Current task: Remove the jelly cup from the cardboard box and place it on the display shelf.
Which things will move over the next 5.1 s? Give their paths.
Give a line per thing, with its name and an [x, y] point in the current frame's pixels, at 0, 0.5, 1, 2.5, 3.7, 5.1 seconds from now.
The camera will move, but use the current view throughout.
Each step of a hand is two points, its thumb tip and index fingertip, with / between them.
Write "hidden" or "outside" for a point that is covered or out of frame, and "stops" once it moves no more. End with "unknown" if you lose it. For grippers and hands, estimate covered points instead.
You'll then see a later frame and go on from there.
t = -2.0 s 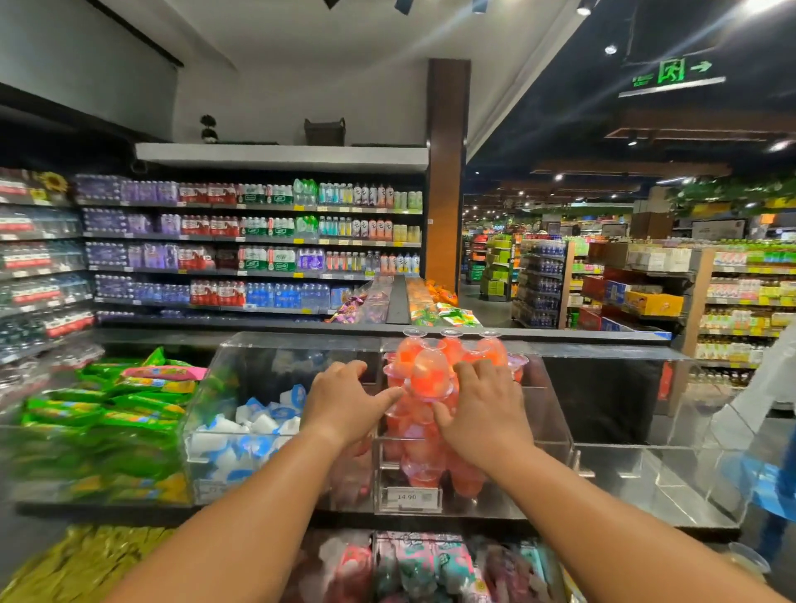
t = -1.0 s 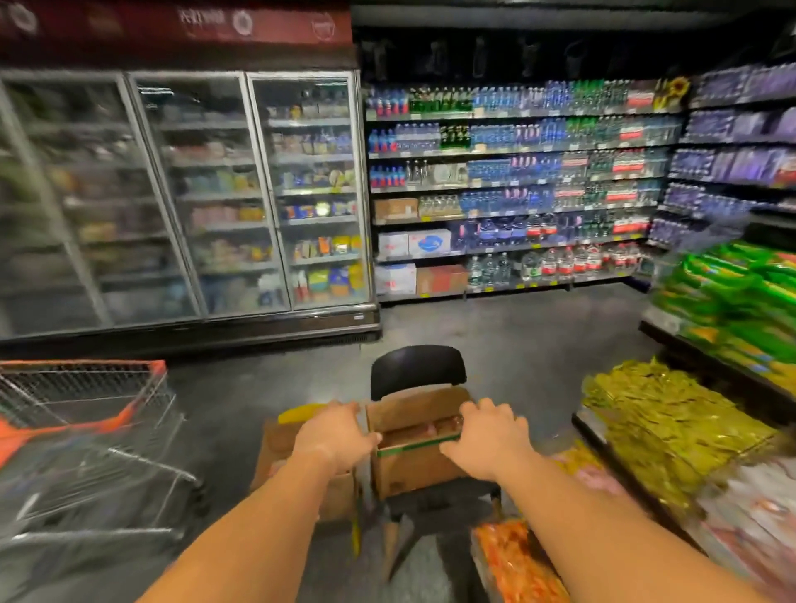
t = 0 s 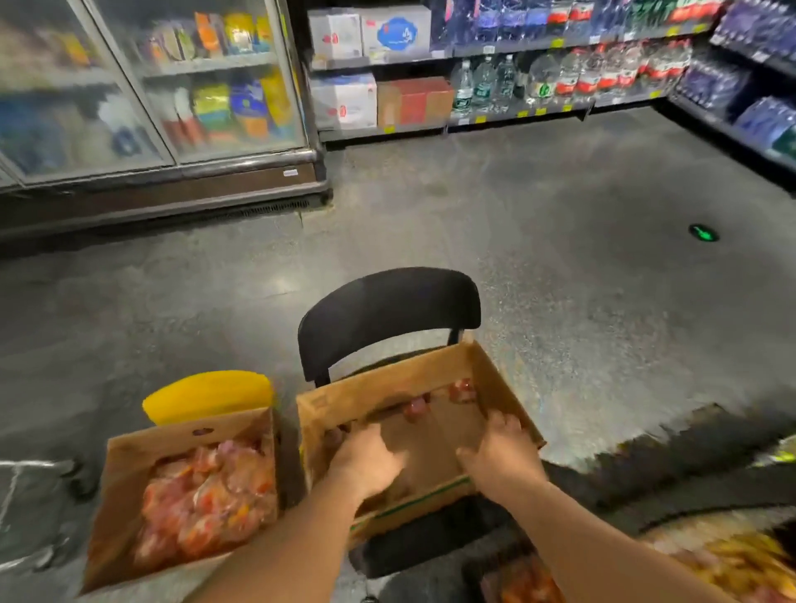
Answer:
red jelly cup: [463, 390] hidden hidden [464, 368] hidden hidden
red jelly cup: hidden hidden [418, 477] [416, 409] hidden hidden
red jelly cup: [417, 407] [418, 403] [414, 414] [420, 384] hidden hidden
left hand: [410, 449]/[380, 428] [430, 395]/[420, 414] [427, 423]/[421, 420] [441, 389]/[425, 385] unknown
right hand: [458, 445]/[494, 409] [448, 406]/[448, 380] [454, 401]/[452, 386] [458, 374]/[465, 363] unknown

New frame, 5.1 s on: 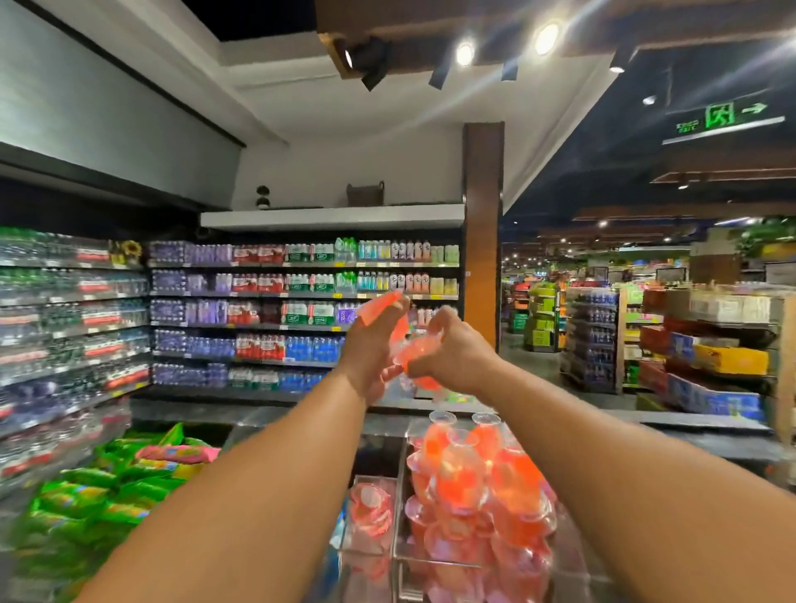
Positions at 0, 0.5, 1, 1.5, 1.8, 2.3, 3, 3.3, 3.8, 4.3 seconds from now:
red jelly cup: [423, 361] [439, 377] [433, 396] [438, 400] stops
red jelly cup: [396, 338] [418, 345] [409, 361] [412, 362] [398, 352] [449, 336] [476, 397] [482, 400] stops
red jelly cup: [383, 311] [407, 328] [400, 342] [402, 345] [390, 327] [419, 312] [404, 331] [403, 338] [440, 334] [489, 336]
left hand: [410, 299]/[406, 293] [430, 318]/[427, 316] [420, 336]/[417, 335] [425, 339]/[420, 340] [406, 315]/[407, 328] [434, 307]/[457, 314] [431, 340]/[418, 320] [431, 348]/[418, 328] [471, 345]/[457, 334] [519, 353]/[494, 341]
right hand: [401, 369]/[426, 331] [429, 378]/[444, 375] [432, 378]/[446, 385] [451, 382]/[462, 393] [448, 342]/[457, 353] [441, 305]/[436, 323] [467, 398]/[482, 395] [474, 405]/[488, 398] [450, 323]/[460, 339] [480, 330]/[492, 326]

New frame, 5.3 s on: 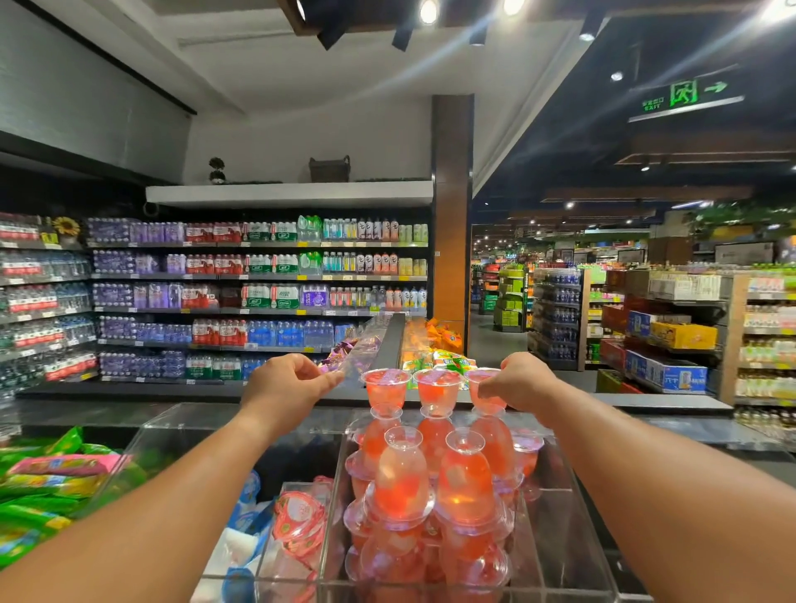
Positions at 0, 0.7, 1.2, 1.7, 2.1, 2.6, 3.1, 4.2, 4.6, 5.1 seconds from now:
left hand: [343, 369]/[322, 380] [292, 401]/[264, 390] unknown
right hand: [479, 392]/[496, 392] [403, 382]/[440, 350] unknown

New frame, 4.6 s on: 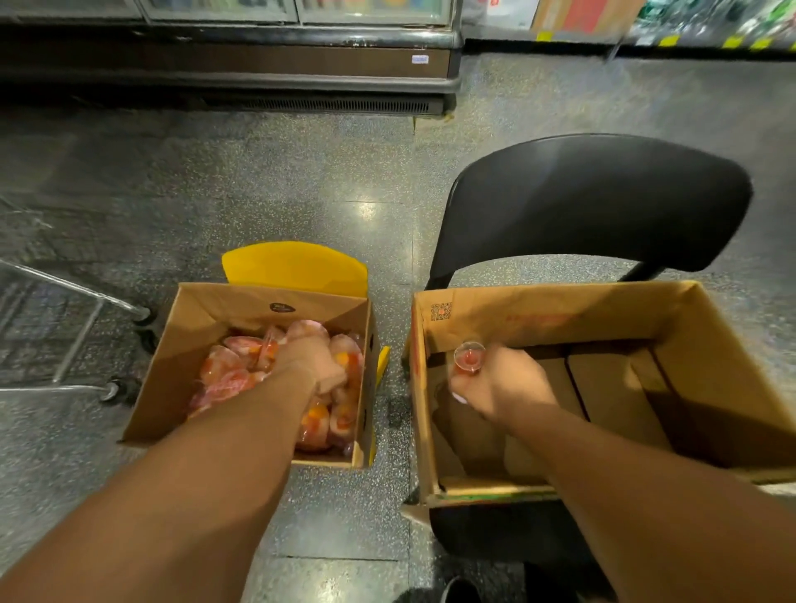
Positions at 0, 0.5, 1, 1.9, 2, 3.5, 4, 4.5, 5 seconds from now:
orange fruit jelly cup: [343, 363] outside hidden hidden hidden hidden hidden hidden hidden
orange fruit jelly cup: [307, 333] outside hidden hidden hidden hidden hidden hidden hidden
left hand: [334, 376]/[334, 356] [326, 60]/outside unknown

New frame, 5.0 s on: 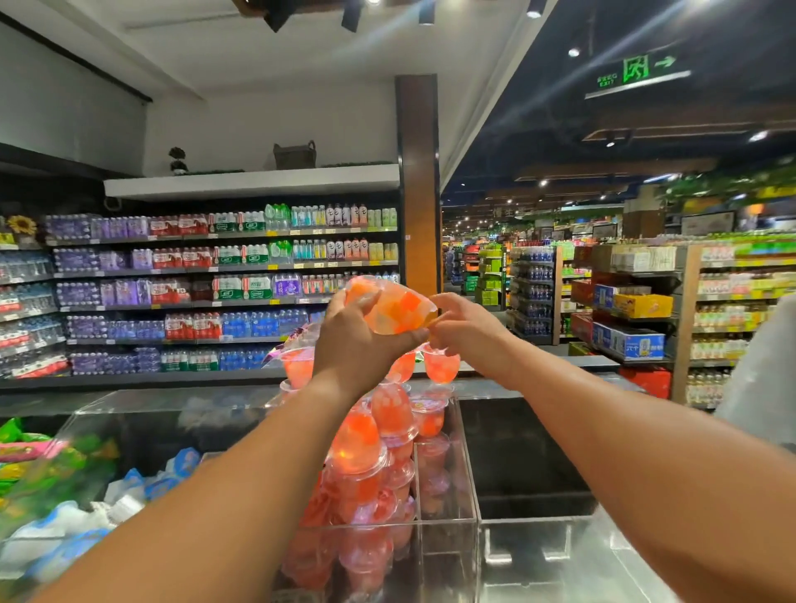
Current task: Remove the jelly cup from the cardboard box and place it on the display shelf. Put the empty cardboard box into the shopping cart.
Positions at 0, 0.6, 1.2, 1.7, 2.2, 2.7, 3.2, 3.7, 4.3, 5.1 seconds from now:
orange fruit jelly cup: [403, 310] [552, 387] hidden hidden [598, 481] [598, 481] [598, 481] [598, 481] [598, 481] hidden
orange fruit jelly cup: [361, 293] [480, 317] [490, 373] [501, 360] [545, 451] [566, 482] [561, 486] [563, 486] [563, 486] hidden
left hand: [430, 328]/[378, 292] [489, 323]/[499, 304] [499, 378]/[482, 342] [523, 375]/[496, 335] [566, 478]/[549, 445] [588, 505]/[563, 479] [576, 504]/[554, 479] [577, 459]/[554, 440] outside unknown
right hand: [425, 338]/[424, 303] [551, 403]/[548, 362] [553, 465]/[544, 457] unknown

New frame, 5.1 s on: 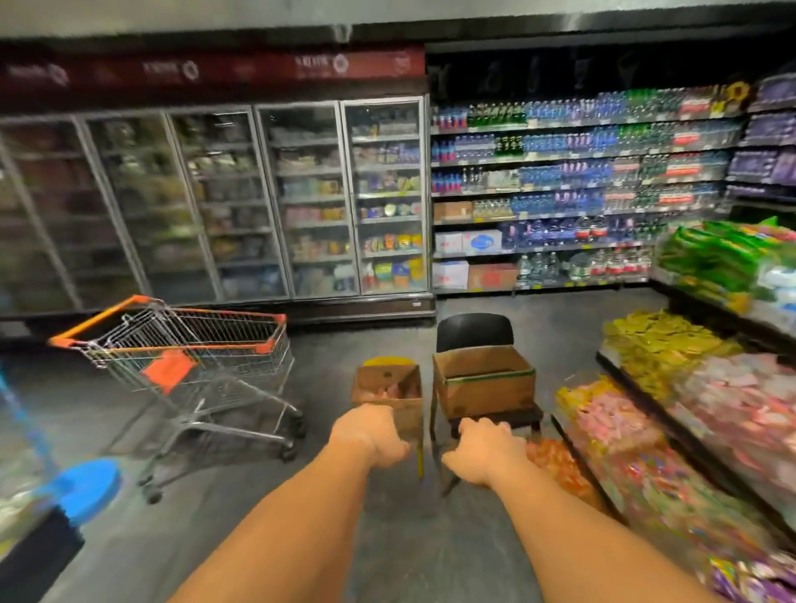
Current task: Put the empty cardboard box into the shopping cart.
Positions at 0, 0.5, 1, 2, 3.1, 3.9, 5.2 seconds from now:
orange fruit jelly cup: hidden hidden hidden [364, 389] [363, 390] [394, 311] [522, 213]
orange fruit jelly cup: hidden hidden hidden hidden [395, 403] [405, 314] [570, 241]
left hand: [412, 444]/[399, 433] [397, 387]/[388, 386] [374, 350]/[369, 353] [386, 392]/[381, 391] [375, 392]/[376, 394] [389, 311]/[388, 313] [554, 221]/[543, 220]
right hand: [445, 451]/[461, 436] [419, 390]/[431, 385] [399, 345]/[406, 345] [390, 391]/[394, 392] [396, 401]/[396, 403] [401, 315]/[408, 307] [554, 241]/[587, 233]

